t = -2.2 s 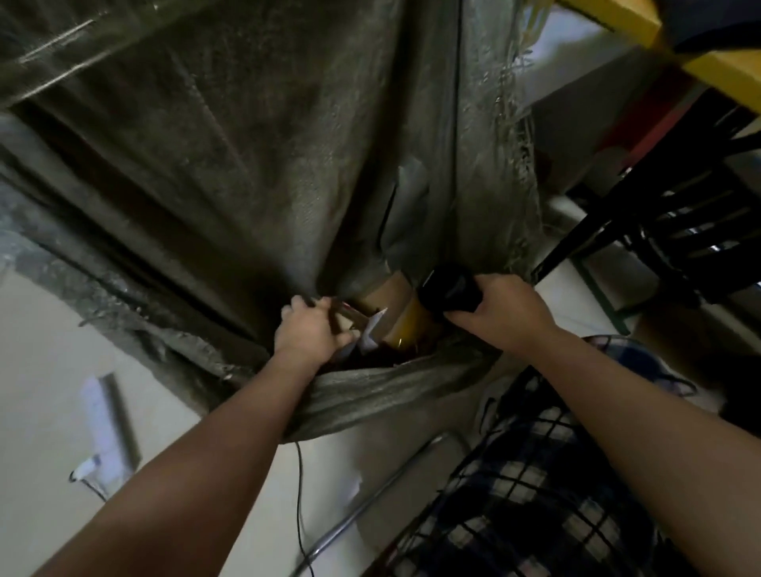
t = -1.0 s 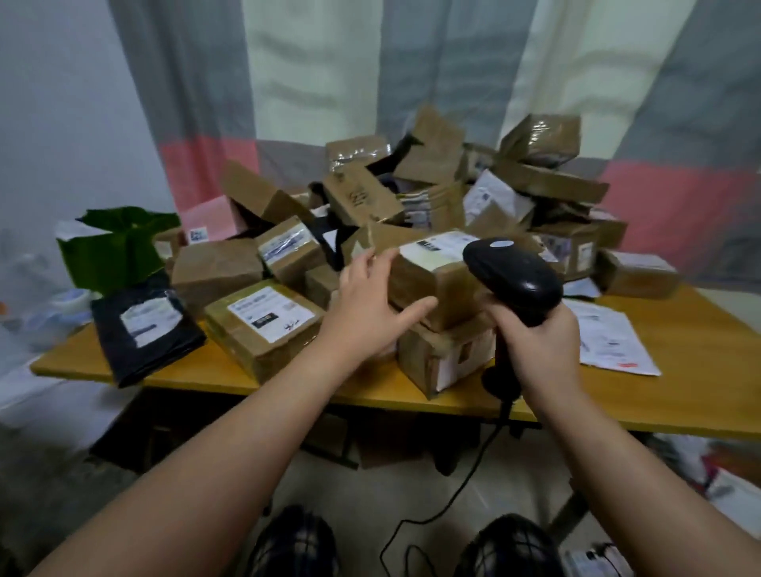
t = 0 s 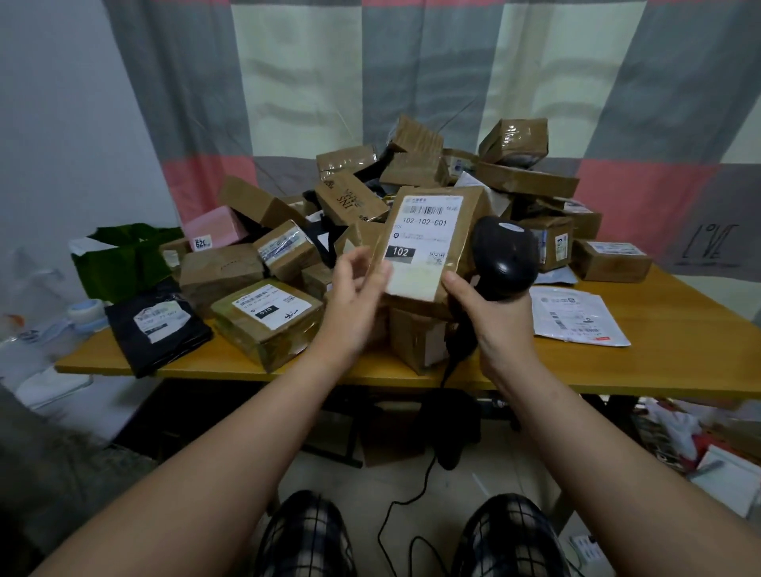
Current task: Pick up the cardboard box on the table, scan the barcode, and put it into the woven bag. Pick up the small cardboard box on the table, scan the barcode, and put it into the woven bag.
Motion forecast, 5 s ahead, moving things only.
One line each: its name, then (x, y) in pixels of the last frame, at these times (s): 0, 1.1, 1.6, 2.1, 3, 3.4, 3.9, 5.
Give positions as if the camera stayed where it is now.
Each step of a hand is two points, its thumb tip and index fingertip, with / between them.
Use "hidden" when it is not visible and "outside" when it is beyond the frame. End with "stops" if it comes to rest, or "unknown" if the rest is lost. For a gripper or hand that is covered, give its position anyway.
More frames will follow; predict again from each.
black barcode scanner: (504, 255) (377, 304) (362, 305) (346, 309) (92, 523) (126, 510) (232, 431) (521, 354)
cardboard box with 102 label: (428, 247) (283, 282) (282, 287) (273, 289) outside outside outside outside
brown cardboard box with 010 label: (419, 337) (419, 337) (419, 337) (419, 337) (419, 337) (419, 337) (419, 337) (463, 341)
left hand: (392, 264)/(371, 242) (274, 300)/(251, 274) (264, 302)/(242, 273) (258, 309)/(222, 275) outside outside (169, 475)/(153, 442) (447, 336)/(426, 312)
right hand: (444, 278)/(461, 251) (351, 341)/(361, 334) (340, 339)/(349, 336) (324, 345)/(331, 335) (83, 557)/(102, 535) (118, 539)/(136, 525) (217, 458)/(229, 441) (491, 360)/(498, 350)

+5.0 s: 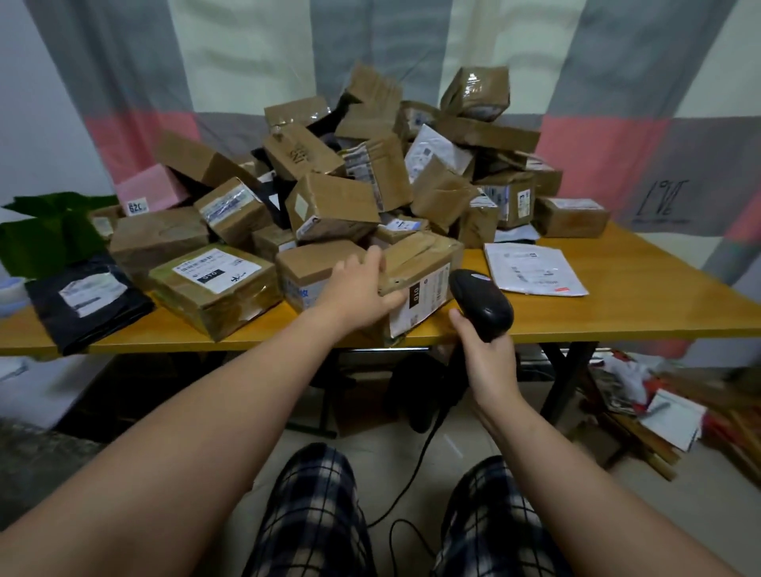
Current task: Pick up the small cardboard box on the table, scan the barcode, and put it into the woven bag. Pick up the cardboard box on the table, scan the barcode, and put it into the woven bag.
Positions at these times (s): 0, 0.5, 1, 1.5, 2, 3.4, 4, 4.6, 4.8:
black barcode scanner: (480, 302) (399, 296) (380, 300) (377, 302) (169, 385) outside (194, 346) (287, 282) (286, 290)
brown cardboard box with 010 label: (415, 283) (362, 280) (333, 266) (335, 268) (161, 340) outside hidden hidden hidden
yellow-taped cardboard box: (215, 287) (215, 287) (215, 287) (215, 287) (215, 287) (215, 287) (215, 287) (215, 291) (216, 309)
left hand: (406, 290)/(384, 266) (340, 313)/(313, 287) (319, 307)/(291, 289) (318, 312)/(287, 286) (122, 423)/(51, 387) outside (129, 384)/(111, 358) (221, 341)/(216, 282) (204, 375)/(200, 313)
right hand: (449, 309)/(457, 300) (371, 324)/(386, 289) (357, 321)/(360, 306) (351, 327)/(357, 311) (151, 433)/(158, 387) outside (179, 384)/(188, 360) (264, 303)/(275, 285) (261, 313)/(273, 288)

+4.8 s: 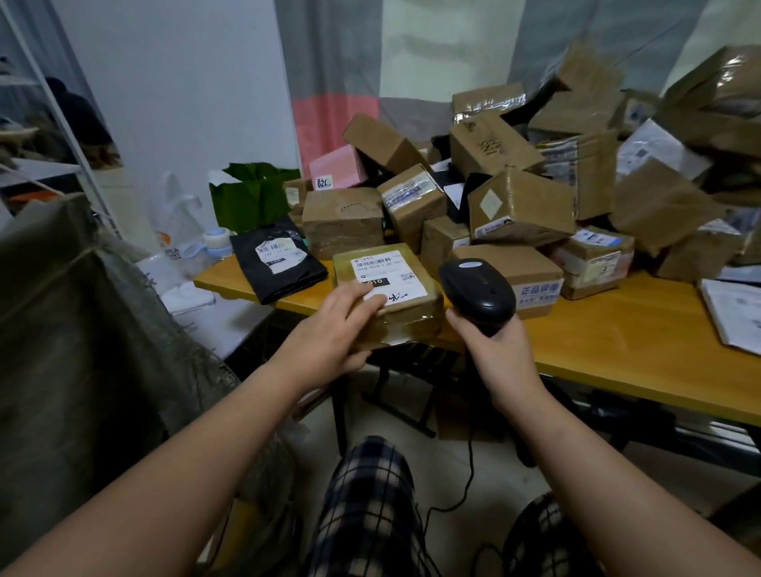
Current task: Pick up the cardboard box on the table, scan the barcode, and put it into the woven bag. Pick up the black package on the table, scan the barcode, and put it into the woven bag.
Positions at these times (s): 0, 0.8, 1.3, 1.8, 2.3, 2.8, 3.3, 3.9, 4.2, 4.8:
black barcode scanner: (477, 293) (465, 305) (453, 297) (459, 297) (450, 305) (247, 405) (244, 425) (319, 346) (345, 277) (358, 283)
yellow-taped cardboard box: (386, 293) (389, 285) (379, 274) (379, 274) (377, 273) (117, 418) (202, 505) (227, 537) stops
black plastic package: (277, 259) (277, 259) (277, 259) (277, 259) (277, 259) (277, 259) (277, 259) (277, 259) (277, 258) (278, 293)
left hand: (372, 356)/(379, 296) (356, 310)/(343, 289) (359, 312)/(330, 277) (361, 307)/(332, 272) (359, 310)/(327, 274) (122, 473)/(43, 460) (182, 504)/(160, 502) (242, 371)/(235, 355) (302, 303)/(279, 258) (280, 327)/(281, 326)
right hand: (446, 311)/(462, 288) (439, 327)/(454, 302) (429, 321)/(439, 339) (433, 321)/(440, 336) (427, 330)/(436, 346) (237, 443)/(240, 407) (232, 451)/(246, 422) (304, 367)/(314, 355) (329, 301)/(335, 294) (335, 298)/(335, 286)

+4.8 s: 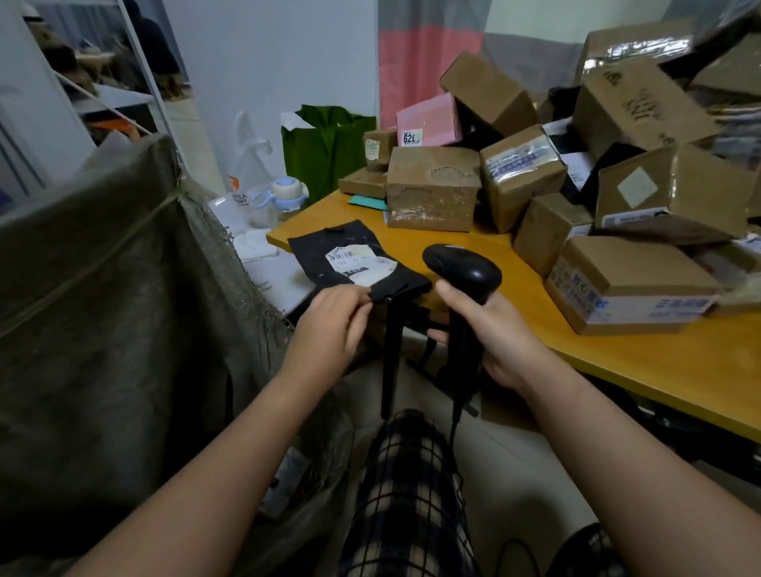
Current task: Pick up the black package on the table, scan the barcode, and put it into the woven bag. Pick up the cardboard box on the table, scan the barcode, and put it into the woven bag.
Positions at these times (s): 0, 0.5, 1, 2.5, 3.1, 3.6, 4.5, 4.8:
black barcode scanner: (463, 271) (544, 336) (673, 377) (637, 361) (371, 390) (279, 392) (387, 351) (599, 347)
black plastic package: (358, 264) (432, 299) (521, 298) (519, 278) (317, 340) (191, 435) hidden hidden
left hand: (364, 307)/(364, 305) (417, 330)/(399, 307) (513, 259)/(510, 251) (515, 247)/(506, 236) (291, 310)/(287, 310) (157, 435)/(156, 430) (316, 352)/(311, 344) (513, 321)/(509, 294)
right hand: (432, 285)/(434, 271) (492, 375)/(510, 345) (608, 414)/(630, 375) (588, 375)/(600, 407) (352, 431)/(360, 401) (268, 415)/(285, 416) (365, 371)/(376, 367) (558, 372)/(568, 370)

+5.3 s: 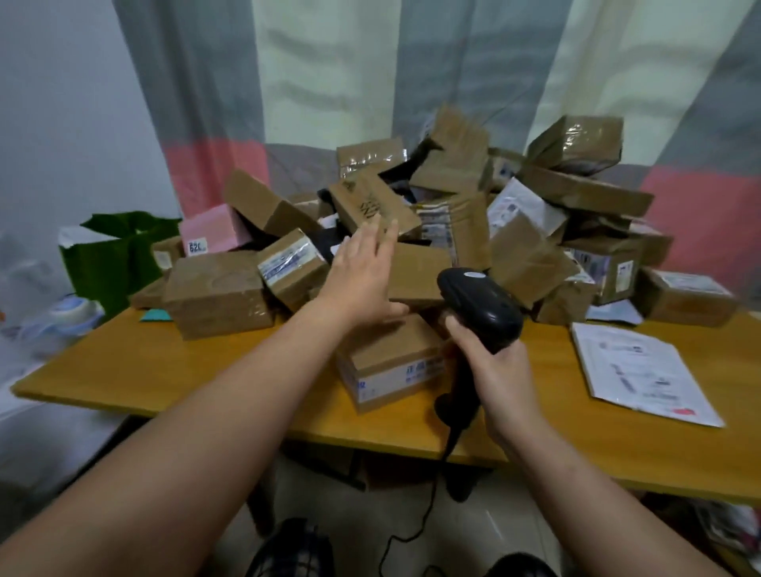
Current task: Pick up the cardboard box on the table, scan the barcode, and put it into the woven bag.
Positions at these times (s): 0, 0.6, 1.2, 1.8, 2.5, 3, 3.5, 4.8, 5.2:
black barcode scanner: (480, 306) (485, 306) (453, 272) (455, 279) (461, 282) (220, 427) outside (469, 397) (484, 356)
cardboard box marked 4-3 in red: (404, 274) (386, 249) (391, 261) (379, 262) (377, 253) (146, 392) outside hidden hidden
cardboard box with blue-lettered tape marked 4-1: (390, 359) (390, 359) (390, 359) (390, 359) (390, 359) (390, 359) hidden (397, 353) (403, 383)
left hand: (410, 306)/(391, 216) (361, 264)/(344, 258) (369, 281)/(349, 269) (367, 282)/(350, 270) (365, 272)/(347, 261) (117, 447)/(86, 408) outside (385, 370)/(361, 320) (371, 367)/(362, 348)
right hand: (445, 316)/(453, 302) (449, 310)/(458, 296) (418, 288)/(422, 274) (426, 297)/(431, 304) (428, 301)/(432, 306) (193, 469)/(196, 455) outside (436, 414)/(451, 393) (449, 371)/(454, 358)

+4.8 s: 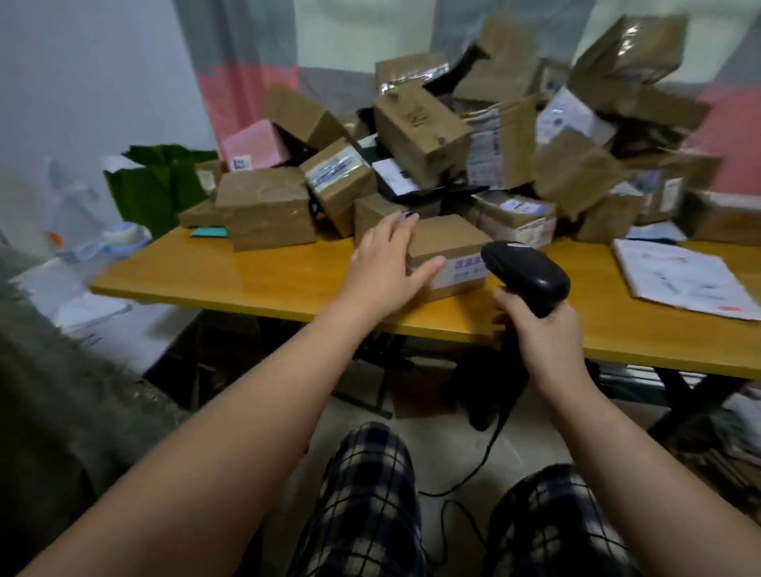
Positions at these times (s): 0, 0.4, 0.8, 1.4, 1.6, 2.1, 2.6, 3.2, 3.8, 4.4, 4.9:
black barcode scanner: (526, 275) (543, 235) (555, 251) (552, 248) (539, 224) (524, 249) (508, 267) (509, 274) (520, 291) (532, 293) (447, 304)
cardboard box with blue-lettered tape marked 4-1: (445, 255) (455, 281) (448, 285) (451, 276) (453, 269) (415, 259) (414, 256) (413, 254) (412, 252) (418, 254) (355, 281)
left hand: (441, 255)/(415, 214) (427, 254)/(416, 241) (402, 230)/(397, 243) (425, 270)/(391, 221) (441, 279)/(429, 253) (414, 257)/(368, 199) (412, 252)/(365, 199) (412, 254)/(368, 201) (415, 254)/(369, 200) (424, 252)/(381, 192) (366, 297)/(299, 224)
right hand: (494, 289)/(505, 276) (507, 249)/(509, 242) (509, 256)/(518, 240) (500, 276)/(507, 252) (488, 257)/(512, 222) (483, 273)/(496, 262) (471, 293)/(485, 293) (470, 300)/(491, 288) (483, 319)/(500, 315) (492, 320)/(508, 312) (413, 344)/(422, 327)

